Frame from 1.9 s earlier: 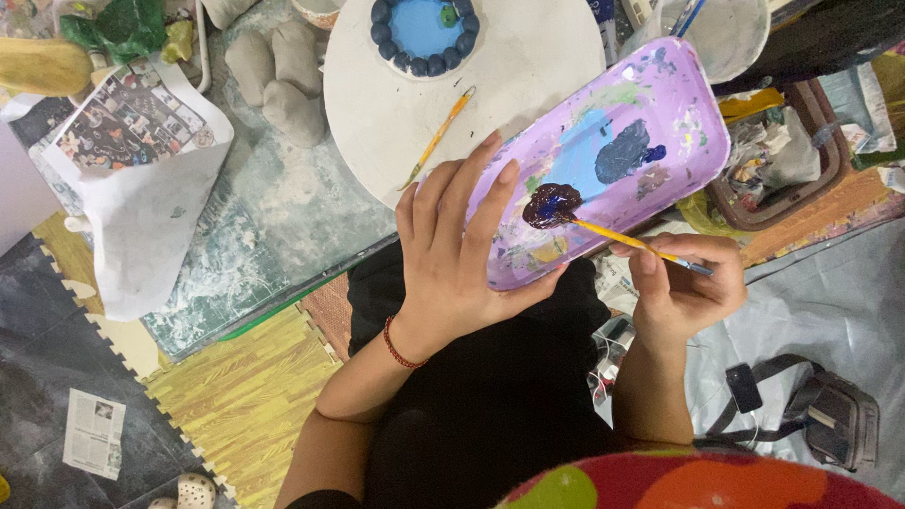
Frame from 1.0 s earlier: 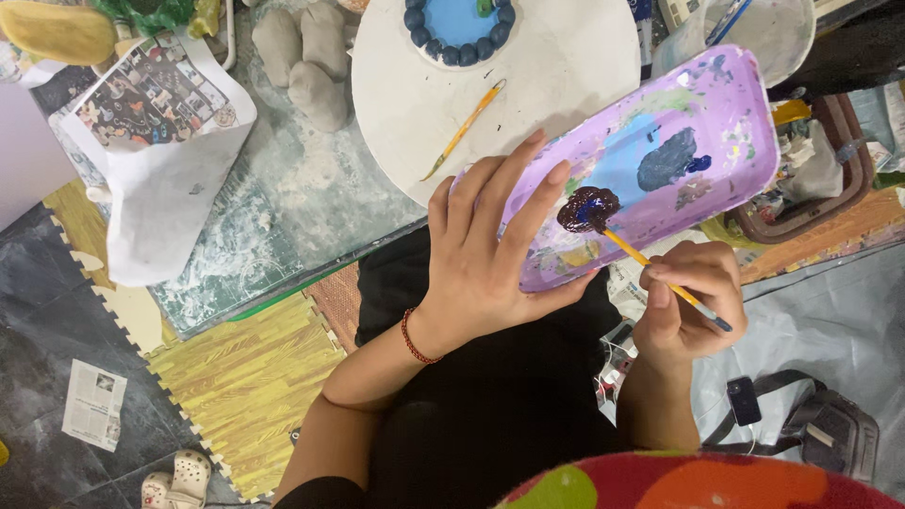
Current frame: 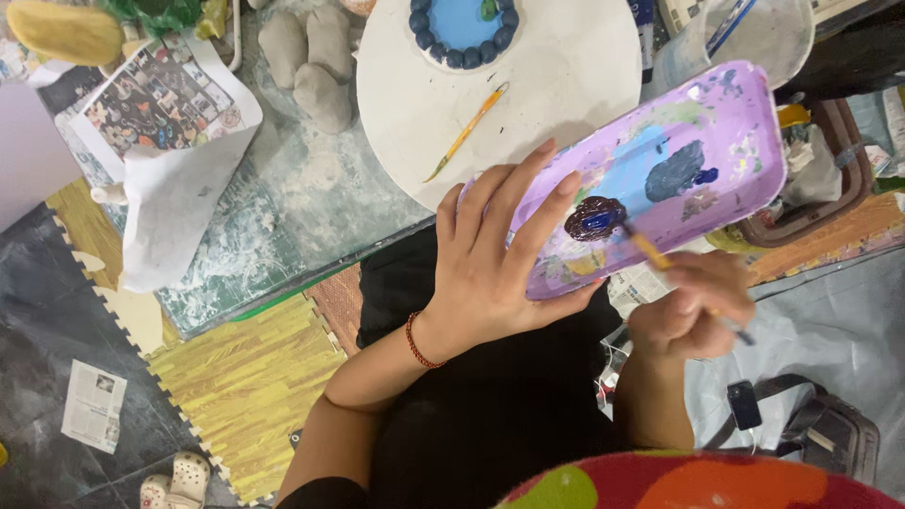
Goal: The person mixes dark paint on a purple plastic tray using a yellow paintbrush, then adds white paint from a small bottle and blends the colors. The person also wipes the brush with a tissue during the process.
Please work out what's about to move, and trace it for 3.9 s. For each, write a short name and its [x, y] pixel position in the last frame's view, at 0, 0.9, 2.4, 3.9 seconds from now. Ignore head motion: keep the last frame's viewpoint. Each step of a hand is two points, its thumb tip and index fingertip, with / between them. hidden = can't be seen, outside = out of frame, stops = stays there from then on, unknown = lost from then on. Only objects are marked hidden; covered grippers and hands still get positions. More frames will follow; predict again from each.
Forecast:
purple plastic paint tray: [639, 180] [638, 185] [652, 194] [647, 190]
yellow paintbrush with gray end: [684, 283] [667, 284] [678, 296] [648, 308]
left hand: [590, 275]/[564, 179] [598, 271]/[567, 183] [593, 281]/[575, 196] [597, 280]/[572, 193]
right hand: [694, 295]/[695, 278] [674, 297]/[666, 280] [685, 306]/[680, 288] [645, 312]/[645, 300]

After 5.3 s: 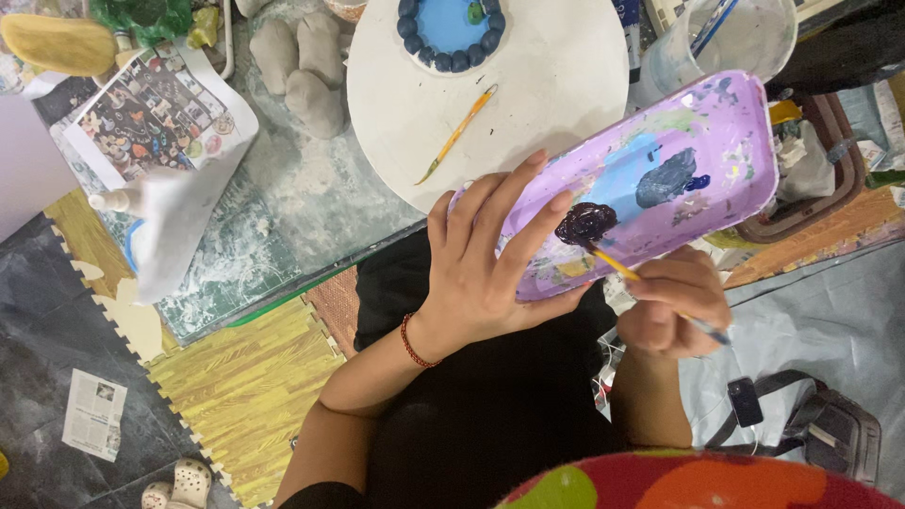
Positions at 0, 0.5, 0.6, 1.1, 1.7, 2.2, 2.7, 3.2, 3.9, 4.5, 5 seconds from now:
yellow paintbrush with gray end: [655, 291] [669, 281] [670, 297] [646, 298] [655, 286] [668, 279] [643, 283] [633, 298] [627, 298] [646, 293] [666, 289]
right hand: [660, 297]/[645, 284] [674, 285]/[663, 275] [673, 310]/[662, 295] [637, 295]/[631, 289] [654, 292]/[650, 277] [675, 287]/[667, 272] [643, 287]/[636, 272] [628, 306]/[627, 292] [620, 292]/[618, 279] [640, 299]/[638, 286] [675, 299]/[668, 282]

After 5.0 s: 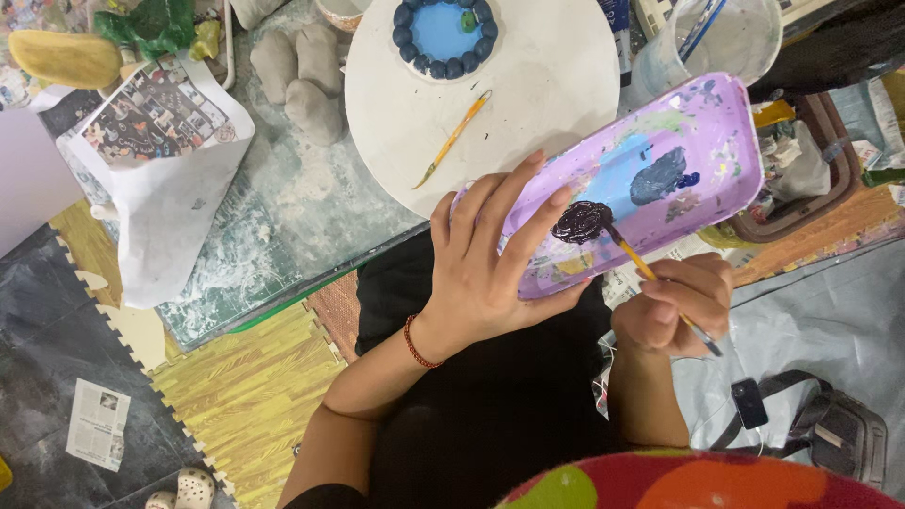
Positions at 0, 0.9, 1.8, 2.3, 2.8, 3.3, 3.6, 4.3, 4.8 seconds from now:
yellow paintbrush with gray end: [662, 287] [649, 293] [663, 276] [652, 276] [632, 289] [643, 298] [627, 291] [643, 291] [629, 293]
right hand: [670, 297]/[664, 281] [652, 295]/[638, 286] [669, 289]/[665, 271] [649, 280]/[640, 264] [630, 292]/[631, 285] [632, 297]/[632, 282] [627, 287]/[629, 282] [635, 290]/[633, 278] [620, 297]/[620, 284]

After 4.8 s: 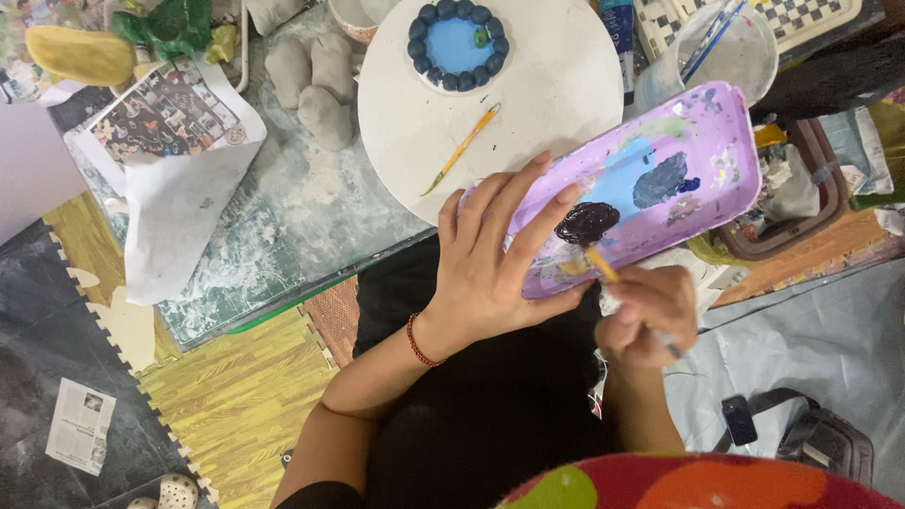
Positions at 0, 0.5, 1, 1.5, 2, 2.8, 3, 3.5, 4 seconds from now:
purple plastic paint tray: [625, 189] [625, 183] [620, 180] [618, 184] [620, 188] [622, 186] [620, 190] [621, 186] [582, 200]
yellow paintbrush with gray end: [631, 297] [646, 286] [625, 293] [624, 297] [651, 302] [637, 302] [661, 293] [668, 266] [646, 254]
left hand: [586, 276]/[565, 187] [587, 269]/[559, 184] [583, 270]/[557, 183] [586, 272]/[558, 183] [589, 269]/[556, 187] [588, 271]/[555, 189] [589, 276]/[556, 192] [586, 268]/[554, 187] [556, 279]/[520, 183]
right hand: [621, 300]/[621, 288] [644, 285]/[642, 279] [625, 289]/[628, 280] [618, 296]/[620, 286] [656, 317]/[655, 303] [631, 299]/[631, 292] [664, 299]/[657, 285] [684, 275]/[677, 262] [672, 252]/[665, 244]

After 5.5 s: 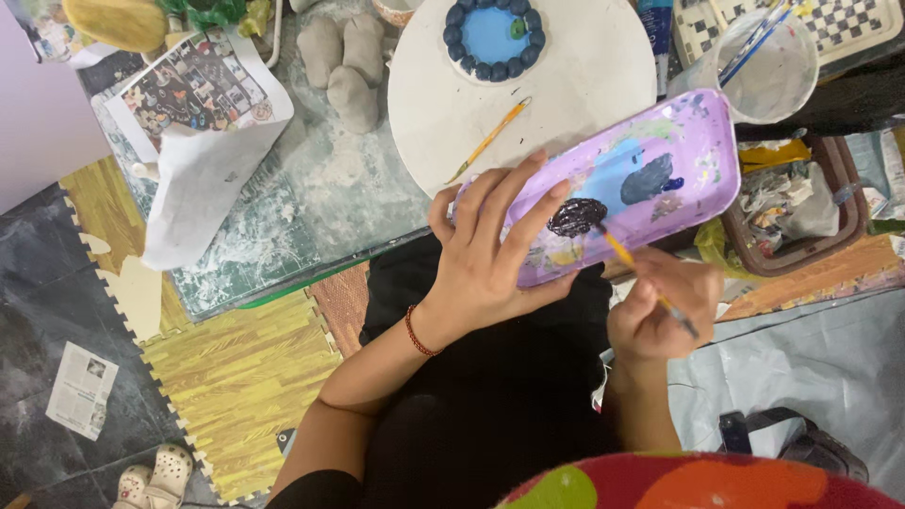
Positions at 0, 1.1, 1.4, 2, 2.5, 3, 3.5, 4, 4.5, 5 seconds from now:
yellow paintbrush with gray end: [646, 279] [659, 283] [665, 276] [767, 285] [725, 267] [712, 273] [707, 275] [706, 272] [715, 274] [715, 272]
left hand: [574, 260]/[557, 184] [579, 267]/[571, 195] [574, 268]/[570, 198] [574, 272]/[553, 199] stops
right hand: [644, 274]/[648, 265] [657, 285]/[666, 275] [674, 279]/[674, 265] [797, 302]/[781, 289] [732, 277]/[737, 270] [713, 278]/[721, 274] [707, 283]/[718, 272] [706, 281]/[716, 271] [716, 283]/[720, 274] [719, 274]/[727, 264]

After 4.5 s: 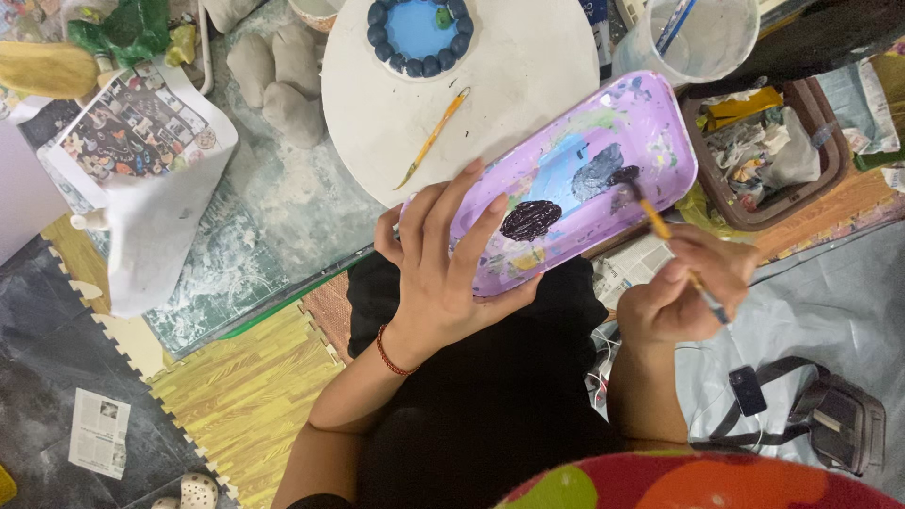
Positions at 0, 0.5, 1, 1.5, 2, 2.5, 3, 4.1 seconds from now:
left hand: [540, 270]/[499, 202] [537, 267]/[497, 201] [534, 268]/[495, 199] [534, 262]/[489, 196] [534, 263]/[493, 197] [534, 262]/[488, 194] stops
right hand: [678, 261]/[684, 251] [679, 252]/[689, 240] [684, 253]/[692, 246] [665, 252]/[672, 240] [664, 254]/[670, 241] [674, 244]/[679, 236] stops

